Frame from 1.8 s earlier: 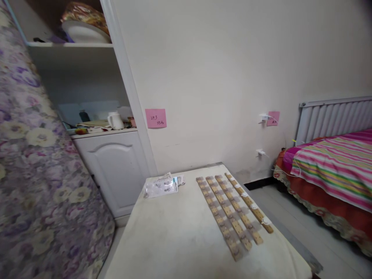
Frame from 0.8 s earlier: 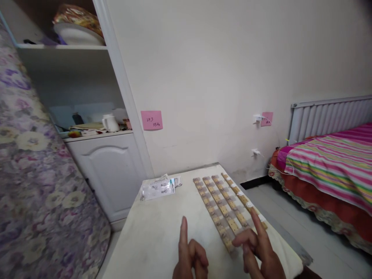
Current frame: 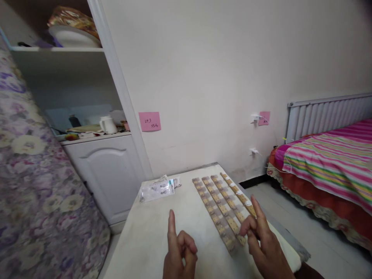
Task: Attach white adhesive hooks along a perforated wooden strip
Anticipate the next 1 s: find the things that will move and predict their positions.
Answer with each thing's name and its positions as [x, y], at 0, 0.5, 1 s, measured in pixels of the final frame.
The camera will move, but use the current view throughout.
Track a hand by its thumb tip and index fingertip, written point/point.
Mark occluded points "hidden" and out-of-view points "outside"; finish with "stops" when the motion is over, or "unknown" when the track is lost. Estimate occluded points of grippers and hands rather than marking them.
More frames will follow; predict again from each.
left hand: [190, 243]/[170, 215] [189, 244]/[169, 216] [200, 251]/[194, 229]
right hand: [251, 228]/[254, 199] [253, 226]/[257, 198] [248, 237]/[246, 220]

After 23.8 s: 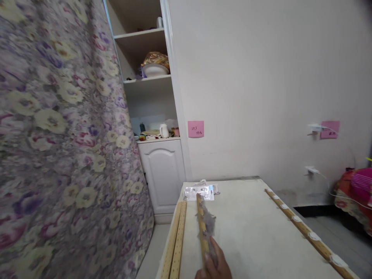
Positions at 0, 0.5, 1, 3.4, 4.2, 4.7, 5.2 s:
perforated wooden strip: hidden hidden [211, 241] [213, 258] hidden hidden [190, 243]
clear adhesive hook: hidden hidden hidden [220, 222] [220, 230] [225, 232] [225, 232]

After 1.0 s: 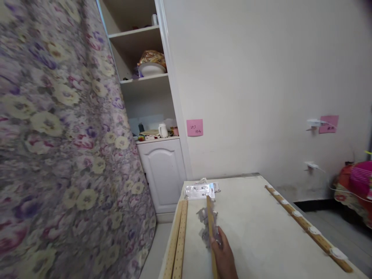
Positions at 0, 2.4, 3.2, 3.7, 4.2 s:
perforated wooden strip: [212, 239] [214, 254] hidden hidden [192, 241]
clear adhesive hook: hidden [221, 220] [221, 227] [225, 229] [225, 229]
right hand: [210, 237]/[215, 228] [221, 222]/[222, 216] [223, 227]/[219, 225] [232, 245]/[229, 240] [233, 247]/[229, 244]

